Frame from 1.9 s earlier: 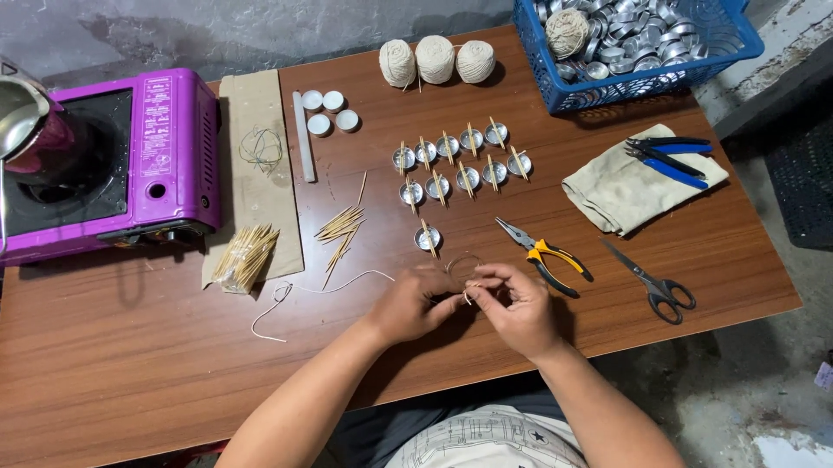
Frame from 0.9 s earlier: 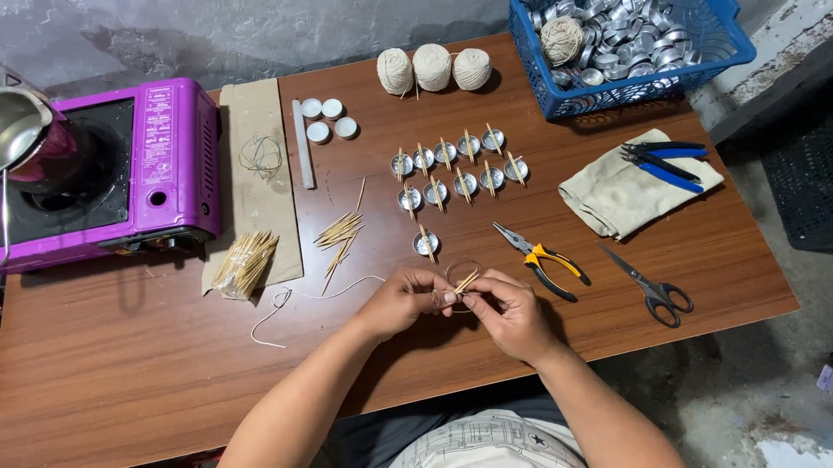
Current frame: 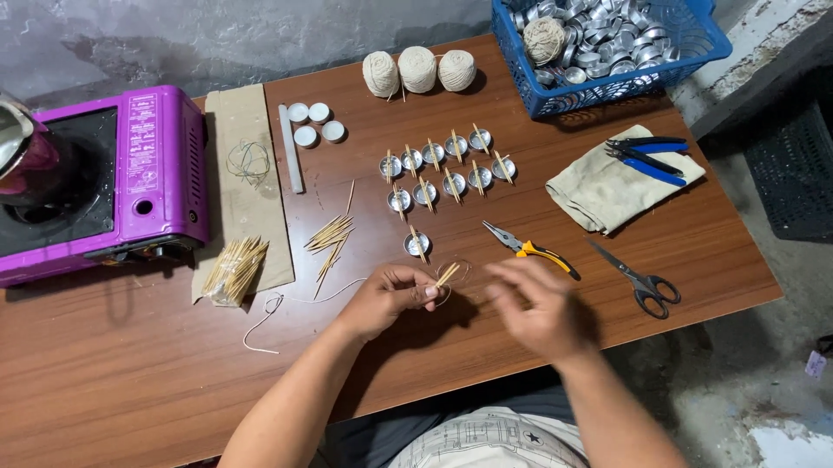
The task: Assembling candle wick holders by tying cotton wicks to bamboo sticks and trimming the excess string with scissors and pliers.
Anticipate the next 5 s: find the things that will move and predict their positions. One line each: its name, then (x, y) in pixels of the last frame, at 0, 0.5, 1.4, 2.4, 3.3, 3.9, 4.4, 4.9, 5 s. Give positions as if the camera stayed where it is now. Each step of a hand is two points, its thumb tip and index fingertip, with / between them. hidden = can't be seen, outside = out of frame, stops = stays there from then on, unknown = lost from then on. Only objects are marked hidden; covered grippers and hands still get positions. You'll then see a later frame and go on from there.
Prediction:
bamboo sticks with cotton wick: (445, 276) (439, 270) (434, 271) (436, 278) (423, 266) stops
black-handled scissors: (638, 281) (640, 282) (614, 308) (475, 338) (560, 286) (628, 281) stops
left hand: (441, 289)/(444, 289) (431, 286)/(433, 293) (427, 288)/(427, 298) (428, 293)/(431, 301) (419, 280)/(420, 289) (419, 274)/(423, 281) (428, 272)/(431, 274) stops
right hand: (496, 288)/(489, 274) (661, 312)/(658, 281) (612, 344)/(593, 309) (506, 366)/(469, 361) (563, 312)/(556, 303) (641, 300)/(642, 284) (472, 287)/(461, 280) (509, 280)/(502, 284) (506, 284)/(498, 285)

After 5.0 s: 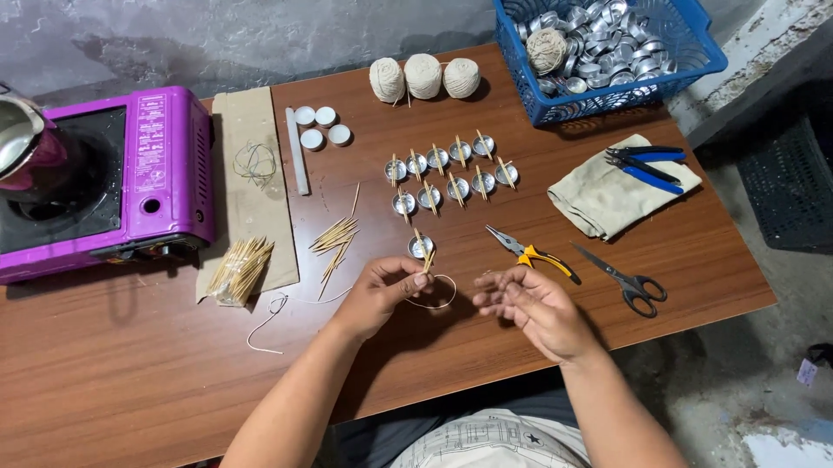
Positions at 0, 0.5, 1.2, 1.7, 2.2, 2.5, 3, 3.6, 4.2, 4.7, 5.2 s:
bamboo sticks with cotton wick: (428, 263) (446, 284) (447, 282) (446, 274) (456, 285) (460, 290) (457, 296) (453, 305) (455, 306) (464, 302) (465, 308)
left hand: (430, 276)/(432, 277) (446, 300)/(447, 300) (450, 298)/(452, 300) (450, 290)/(450, 294) (457, 303)/(458, 303) (456, 305)/(456, 314) (452, 307)/(449, 318) (450, 312)/(445, 322) (449, 313)/(444, 324) (452, 312)/(445, 320) (450, 312)/(449, 319)
right hand: (510, 285)/(502, 286) (477, 289)/(468, 290) (461, 299)/(466, 285) (487, 288)/(485, 288) (485, 291)/(487, 290) (483, 285)/(481, 290) (467, 292)/(462, 292) (462, 309)/(449, 300) (460, 313)/(450, 299) (462, 310)/(455, 309) (458, 311)/(454, 311)

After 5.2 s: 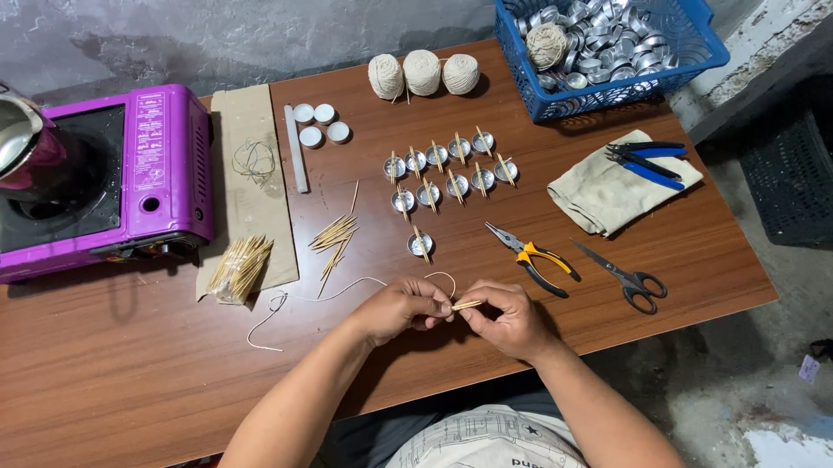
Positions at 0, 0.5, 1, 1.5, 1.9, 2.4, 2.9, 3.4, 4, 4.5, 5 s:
bamboo sticks with cotton wick: (465, 306) (469, 312) (467, 307) (470, 310) (473, 302) (476, 301) (476, 301) (476, 302) (466, 289) (458, 285) (456, 285)
left hand: (450, 309)/(449, 316) (454, 315)/(457, 321) (453, 309)/(455, 316) (456, 313)/(455, 320) (461, 311)/(457, 311) (458, 309)/(461, 309) (462, 310)/(463, 309) (462, 309)/(462, 310) (452, 295)/(452, 307) stops
right hand: (457, 309)/(453, 308) (461, 312)/(459, 314) (462, 306)/(460, 307) (465, 309)/(465, 313) (470, 302)/(467, 304) (473, 300)/(473, 303) (473, 300)/(473, 305) (473, 301)/(474, 306) (479, 298)/(476, 286) (634, 308)/(623, 275) (633, 305)/(629, 267)

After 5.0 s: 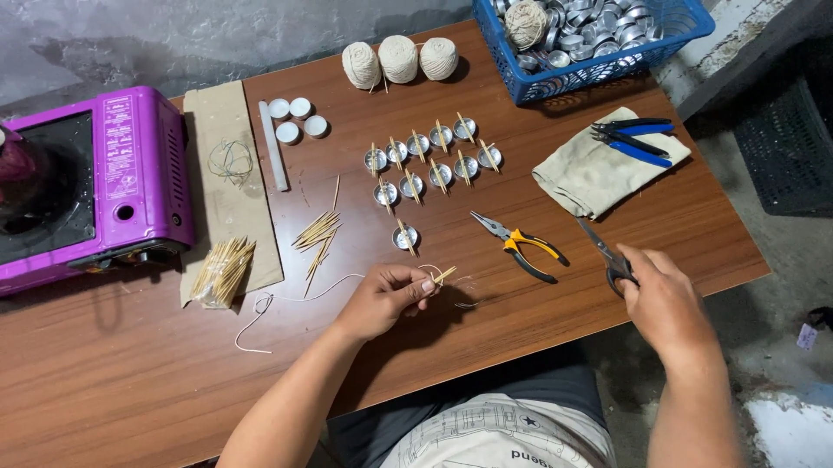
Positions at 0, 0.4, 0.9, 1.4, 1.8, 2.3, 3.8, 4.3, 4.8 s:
bamboo sticks with cotton wick: (442, 276) (441, 276) (440, 273) (442, 273) (443, 274) (440, 271) (428, 267) (429, 308) (430, 310)
black-handled scissors: (610, 257) (609, 276) (527, 338) (480, 334) (481, 336) (489, 323) (600, 267) stops
yellow and black needle-nose pliers: (512, 238) (512, 238) (512, 238) (512, 238) (512, 238) (512, 238) (517, 241) (486, 315) (481, 321)
left hand: (434, 283)/(426, 305) (433, 283)/(427, 304) (431, 281)/(431, 296) (433, 280)/(427, 303) (433, 282)/(430, 301) (431, 279)/(432, 294) (423, 276)/(425, 284) (423, 316)/(427, 321) (419, 315)/(426, 324)
right hand: (625, 285)/(620, 246) (629, 301)/(613, 264) (529, 383)/(504, 353) (487, 359)/(465, 355) (477, 364)/(464, 351) (487, 352)/(475, 338) (523, 258)/(535, 252) (509, 314)/(513, 324) (509, 322)/(501, 329)

